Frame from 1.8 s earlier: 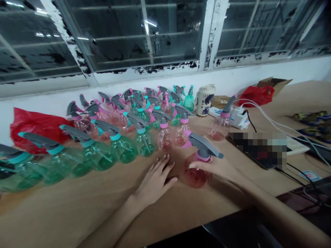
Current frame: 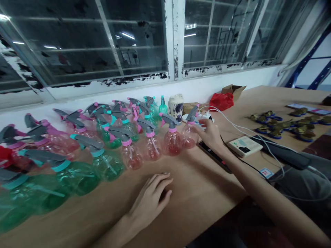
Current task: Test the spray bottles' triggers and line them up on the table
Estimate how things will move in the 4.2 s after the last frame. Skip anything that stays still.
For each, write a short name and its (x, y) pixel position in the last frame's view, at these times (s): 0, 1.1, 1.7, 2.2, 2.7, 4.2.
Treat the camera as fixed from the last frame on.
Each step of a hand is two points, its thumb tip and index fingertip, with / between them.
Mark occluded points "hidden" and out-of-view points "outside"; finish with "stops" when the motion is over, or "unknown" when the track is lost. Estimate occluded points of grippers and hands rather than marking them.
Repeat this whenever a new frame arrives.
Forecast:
pink spray bottle: (190, 132) (192, 135) (197, 175) (165, 196) (139, 202) (122, 181)
left hand: (168, 189)/(173, 181) (183, 160)/(184, 151) (193, 192)/(184, 161) (179, 220)/(166, 176) (151, 224)/(146, 185) (141, 215)/(141, 189)
right hand: (193, 125)/(198, 121) (192, 131)/(191, 129) (199, 172)/(191, 161) (162, 195)/(159, 169) (144, 180)/(142, 176) (127, 171)/(128, 172)

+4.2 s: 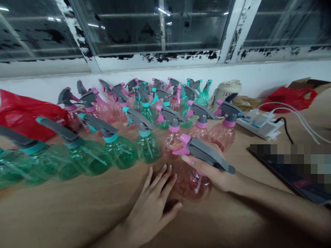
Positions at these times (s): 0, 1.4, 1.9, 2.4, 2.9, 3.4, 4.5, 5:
pink spray bottle: (196, 175) (196, 179) (197, 179) (198, 179) (198, 180) (199, 180) (202, 182) (203, 182)
left hand: (180, 206)/(179, 178) (180, 200)/(178, 179) (179, 197)/(178, 178) (177, 196)/(178, 178) stops
right hand: (185, 159)/(183, 160) (186, 161)/(178, 156) (185, 158)/(187, 165) (186, 160)/(182, 159) (184, 160)/(181, 156) (185, 161)/(195, 166) (185, 166)/(180, 149) (188, 162)/(192, 165)

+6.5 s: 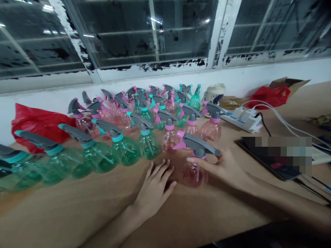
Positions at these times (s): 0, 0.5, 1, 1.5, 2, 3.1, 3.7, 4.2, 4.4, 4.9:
pink spray bottle: (195, 167) (256, 137) (231, 122) (233, 122) (232, 127) stops
green spray bottle: (4, 179) (4, 179) (4, 179) (4, 179) (4, 179) outside outside (165, 188) (180, 180) (180, 167)
left hand: (174, 182)/(175, 168) (172, 180)/(174, 166) (167, 178)/(176, 164) (164, 174)/(173, 156) (127, 227)/(141, 204) (26, 180)/outside outside (193, 200)/(166, 165) (196, 197)/(179, 159) (174, 191)/(172, 166)
right hand: (193, 162)/(196, 157) (260, 124)/(257, 120) (232, 112)/(230, 110) (234, 115)/(232, 110) (218, 171)/(214, 157) outside outside/(57, 209) (154, 170)/(160, 157) (171, 157)/(173, 151) (175, 157)/(173, 147)

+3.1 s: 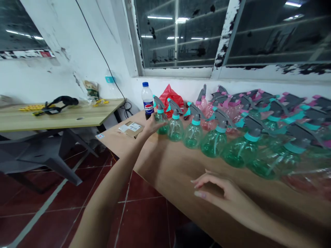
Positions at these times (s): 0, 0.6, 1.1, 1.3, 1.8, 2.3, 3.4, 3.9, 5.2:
green spray bottle: (161, 121) (202, 162) outside outside outside outside outside outside outside
left hand: (167, 124)/(158, 114) (210, 176)/(193, 146) outside outside (313, 229)/(319, 199) (308, 201)/(308, 193) (297, 196)/(297, 192) (299, 196)/(297, 193) (299, 209)/(293, 190)
right hand: (196, 192)/(196, 191) (221, 188)/(218, 156) outside outside outside outside outside outside outside

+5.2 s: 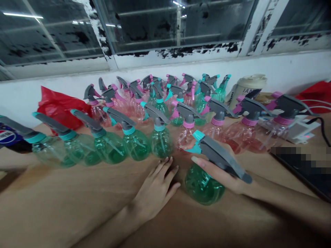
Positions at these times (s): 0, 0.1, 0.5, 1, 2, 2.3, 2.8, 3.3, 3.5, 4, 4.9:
green spray bottle: (205, 179) (205, 178) (206, 178) (206, 178) (207, 177) (206, 175) (207, 174) (207, 175) (207, 174) (209, 176) (86, 240)
left hand: (179, 184)/(178, 167) (180, 185)/(178, 167) (180, 185)/(178, 167) (179, 184)/(179, 166) (179, 184)/(177, 167) (179, 184)/(178, 166) (179, 184)/(178, 166) (179, 184)/(178, 166) (179, 186)/(178, 167) (186, 196)/(183, 166) outside/(93, 208)
right hand: (194, 161)/(187, 153) (194, 159)/(188, 156) (194, 161)/(192, 158) unknown

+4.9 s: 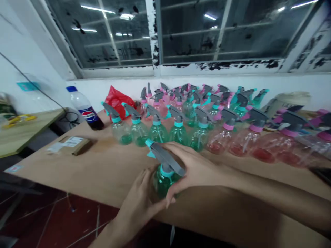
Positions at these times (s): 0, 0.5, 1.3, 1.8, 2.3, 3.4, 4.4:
green spray bottle: (167, 178) (100, 158) (102, 135) (101, 131) stops
green spray bottle: (121, 129) (120, 132) (124, 133) (123, 141) (183, 162) (229, 172) (234, 174)
left hand: (172, 198)/(161, 166) (103, 167)/(94, 154) (104, 141)/(96, 132) (92, 143)/(88, 134) (194, 185)/(179, 147) (235, 189)/(229, 153) (207, 166)/(212, 165)
right hand: (167, 199)/(153, 146) (100, 116)/(104, 107) (105, 117)/(108, 110) (103, 121)/(117, 122) (186, 145)/(194, 147) (240, 150)/(238, 144) (237, 149)/(239, 151)

